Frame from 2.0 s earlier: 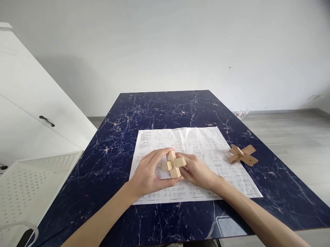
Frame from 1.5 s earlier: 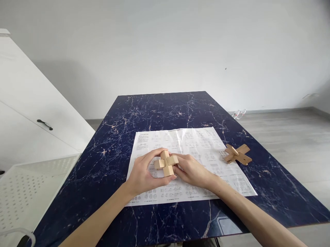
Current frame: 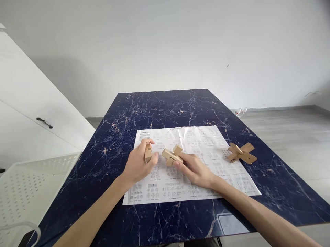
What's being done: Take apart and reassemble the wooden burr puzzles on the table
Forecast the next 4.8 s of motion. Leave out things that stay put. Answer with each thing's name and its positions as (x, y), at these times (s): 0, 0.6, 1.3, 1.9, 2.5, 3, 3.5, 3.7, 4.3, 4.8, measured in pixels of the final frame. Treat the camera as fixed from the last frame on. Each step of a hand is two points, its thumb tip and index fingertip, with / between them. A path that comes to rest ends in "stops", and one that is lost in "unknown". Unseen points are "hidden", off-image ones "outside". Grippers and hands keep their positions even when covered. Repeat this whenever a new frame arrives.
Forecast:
light wooden notched bar: (148, 153) (143, 149) stops
light wooden notched bar: (174, 156) (173, 153) (171, 152) (169, 151) (167, 162) (165, 165) (164, 161) (164, 161) (166, 164) (132, 157)
light wooden notched bar: (172, 157) (171, 156) (168, 155) (166, 154) (165, 163) (166, 166) (166, 162) (167, 161) (172, 150) (165, 149)
left hand: (154, 153)/(153, 146) (154, 149)/(148, 137) (169, 158)/(167, 168) (167, 158)/(167, 168) (174, 174)/(171, 152) (175, 179)/(173, 154) (173, 171)/(169, 150) (175, 171)/(169, 150) (176, 169)/(171, 159) (141, 162)/(131, 147)
right hand: (173, 162)/(180, 168) (173, 160)/(181, 167) (169, 161)/(177, 167) (172, 157)/(171, 169) (172, 168)/(175, 181) (171, 170)/(173, 181) (170, 168)/(170, 170) (172, 166)/(170, 164) (176, 154)/(178, 153) (169, 153)/(174, 157)

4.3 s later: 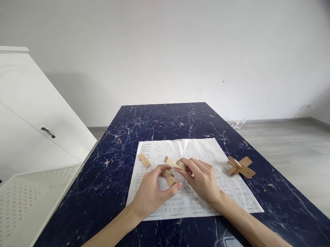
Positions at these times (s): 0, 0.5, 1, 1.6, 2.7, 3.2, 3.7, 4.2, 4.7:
light wooden notched bar: (145, 161) (145, 161) (145, 161) (135, 159) (117, 163) stops
light wooden notched bar: (169, 178) (136, 168) (139, 165) hidden (112, 166) stops
light wooden notched bar: (175, 163) (167, 161) (122, 160) stops
brown wooden slat with G-shaped cutout: (238, 165) (238, 165) (238, 165) (238, 165) (240, 169) (210, 223) outside (175, 204) (169, 169)
brown wooden slat with C-shaped cutout: (242, 167) (242, 167) (242, 167) (242, 167) (243, 172) (211, 225) outside (174, 205) (166, 170)
brown wooden slat with closed slot: (240, 165) (240, 165) (240, 165) (240, 165) (241, 168) (207, 219) outside (172, 202) (163, 170)
left hand: (179, 183)/(173, 173) (144, 175)/(135, 158) (148, 176)/(141, 155) (141, 161)/(139, 159) (143, 214)/(148, 193) outside/(164, 185) outside/(199, 215) (182, 233)/(184, 172) (174, 184)/(171, 152)
right hand: (178, 167)/(180, 167) (171, 166)/(176, 170) (177, 191)/(174, 186) (197, 203)/(191, 203) (241, 170)/(252, 186) (234, 234)/outside outside (189, 208)/(197, 225) (175, 171)/(171, 169)

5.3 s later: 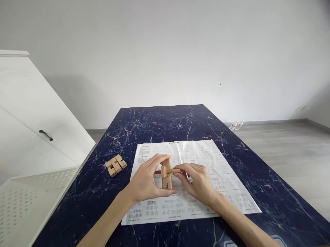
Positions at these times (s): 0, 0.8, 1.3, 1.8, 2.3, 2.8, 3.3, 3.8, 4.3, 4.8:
brown wooden slat with G-shaped cutout: (171, 171) (173, 166) (172, 164) (173, 167) (175, 168) (182, 186) (180, 179) (182, 159) (180, 160) (180, 161)
brown wooden slat with C-shaped cutout: (167, 174) (169, 173) (168, 172) (169, 174) (170, 178) (174, 191) (172, 184) (176, 162) (175, 163) (165, 158)
brown wooden slat with closed slot: (164, 172) (166, 167) (164, 166) (166, 169) (167, 171) (171, 187) (168, 180) (176, 157) (174, 159) (167, 154)
left hand: (177, 194)/(173, 157) (180, 188)/(173, 156) (176, 181)/(170, 155) (175, 190)/(173, 156) (179, 194)/(172, 160) (185, 217)/(176, 167) (177, 201)/(178, 164) (162, 161)/(168, 166) (172, 166)/(176, 178) (163, 160)/(166, 167)
right hand: (176, 173)/(174, 174) (175, 167)/(173, 167) (174, 166)/(174, 162) (177, 168)/(175, 176) (179, 172)/(172, 177) (181, 179)/(177, 184) (181, 171)/(180, 180) (185, 159)/(182, 164) (184, 158)/(181, 165) (187, 160)/(186, 167)

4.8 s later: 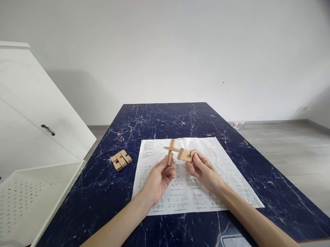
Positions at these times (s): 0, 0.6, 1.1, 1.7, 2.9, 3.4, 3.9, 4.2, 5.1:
brown wooden slat with G-shaped cutout: (186, 156) (182, 147) (188, 149) stops
brown wooden slat with C-shaped cutout: (171, 152) (167, 148) (172, 150) (178, 154) (181, 153) (182, 153) (182, 153) stops
brown wooden slat with closed slot: (173, 149) (168, 146) (173, 148) (178, 154) (183, 146) stops
left hand: (169, 155)/(172, 162) (167, 152)/(169, 159) (170, 154)/(172, 162) (179, 160)/(176, 168) (182, 158)/(177, 167) (182, 157)/(176, 166) (183, 159)/(177, 167) (183, 160)/(178, 168) (183, 163)/(178, 172)
right hand: (193, 155)/(191, 162) (188, 146)/(190, 153) (188, 154)/(186, 150) (186, 160)/(184, 158) (190, 151)/(189, 154) (189, 151)/(189, 154) (189, 151)/(190, 155) stops

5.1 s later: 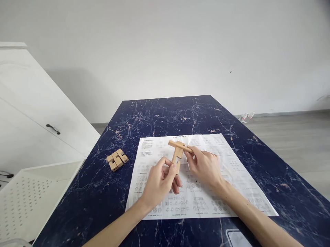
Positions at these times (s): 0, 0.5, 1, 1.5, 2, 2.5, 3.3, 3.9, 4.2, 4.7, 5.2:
brown wooden slat with G-shaped cutout: (186, 148) (186, 148) (186, 148) (173, 160) (168, 175) (104, 201) (99, 177) stops
brown wooden slat with C-shaped cutout: (177, 158) (174, 159) (167, 166) (168, 165) (162, 181) (98, 208) (94, 183) stops
brown wooden slat with closed slot: (181, 146) (195, 139) (192, 143) (179, 159) (172, 179) (108, 194) (107, 169) stops
left hand: (180, 165)/(175, 175) (176, 167)/(171, 176) (168, 166)/(161, 179) (173, 170)/(170, 161) (173, 185)/(174, 171) (112, 197)/(110, 181) (148, 170)/(148, 150) (165, 162)/(167, 151) stops
right hand: (188, 151)/(190, 155) (200, 142)/(202, 151) (200, 146)/(195, 142) (186, 157)/(183, 158) stops

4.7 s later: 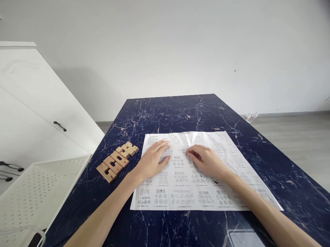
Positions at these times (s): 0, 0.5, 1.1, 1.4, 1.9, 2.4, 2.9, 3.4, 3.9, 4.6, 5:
light wooden notched bar: (128, 150) (128, 150) (128, 150) hidden hidden hidden (138, 144) (171, 166) stops
light wooden notched bar: (123, 152) (123, 152) (123, 152) (123, 152) hidden hidden hidden (167, 166) (161, 163) (170, 149) (174, 147)
light wooden notched bar: (133, 147) (133, 147) (133, 147) hidden hidden hidden hidden (179, 166) (179, 166) (195, 150) (189, 144)
left hand: (171, 157)/(172, 146) (171, 157)/(172, 146) (165, 152)/(166, 144) (152, 144)/(148, 135) (144, 143)/(129, 135) (140, 141)/(129, 141) (149, 141)/(142, 137) (184, 187)/(180, 151) (167, 179)/(168, 155) (176, 155)/(180, 149) (171, 149)/(172, 150)
right hand: (189, 153)/(187, 156) (189, 153)/(187, 156) (189, 153)/(186, 156) (189, 153)/(186, 156) (190, 153)/(187, 156) (190, 153)/(187, 156) (190, 153)/(187, 156) (189, 153)/(186, 156) (178, 181)/(175, 159) (195, 148)/(195, 158) (193, 145)/(192, 156)

